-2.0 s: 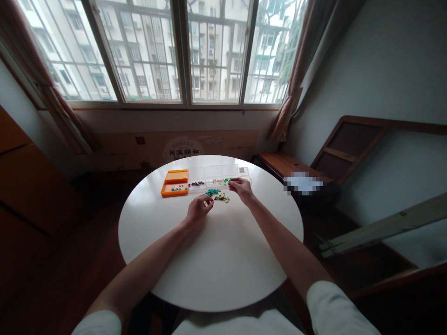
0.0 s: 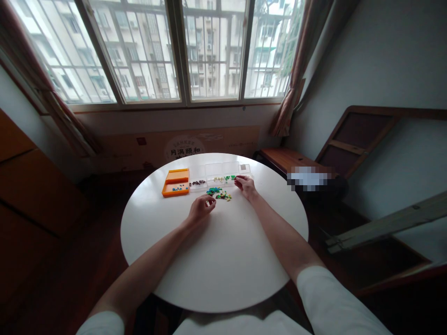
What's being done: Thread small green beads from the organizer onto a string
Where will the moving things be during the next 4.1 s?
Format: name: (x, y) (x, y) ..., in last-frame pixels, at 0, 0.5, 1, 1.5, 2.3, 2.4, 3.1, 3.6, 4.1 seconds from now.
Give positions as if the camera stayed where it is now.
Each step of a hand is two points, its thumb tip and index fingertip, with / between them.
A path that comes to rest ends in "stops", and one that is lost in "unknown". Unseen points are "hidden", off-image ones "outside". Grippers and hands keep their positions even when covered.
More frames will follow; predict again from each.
right hand: (235, 178)/(237, 177) (235, 178)/(238, 177) (235, 178)/(237, 177) (235, 178)/(238, 177) (236, 179)/(238, 176) (236, 179)/(238, 176) (238, 178)/(238, 176) (236, 170)/(233, 168) (234, 188)/(233, 188)

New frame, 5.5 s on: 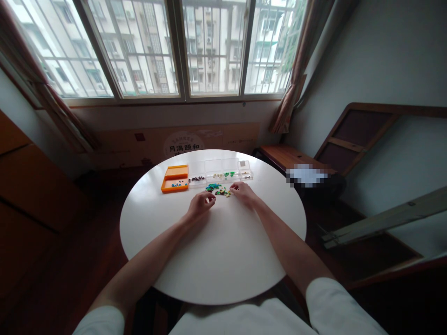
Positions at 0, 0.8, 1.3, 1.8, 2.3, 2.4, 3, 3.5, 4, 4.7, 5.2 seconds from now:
right hand: (231, 190)/(230, 190) (231, 190)/(230, 190) (231, 183)/(233, 189) (236, 179)/(234, 191) (236, 182)/(233, 191) (235, 182)/(233, 191) (234, 184)/(233, 192) (234, 184)/(233, 192) (231, 187)/(230, 191) (227, 193)/(225, 191) (226, 191)/(224, 191)

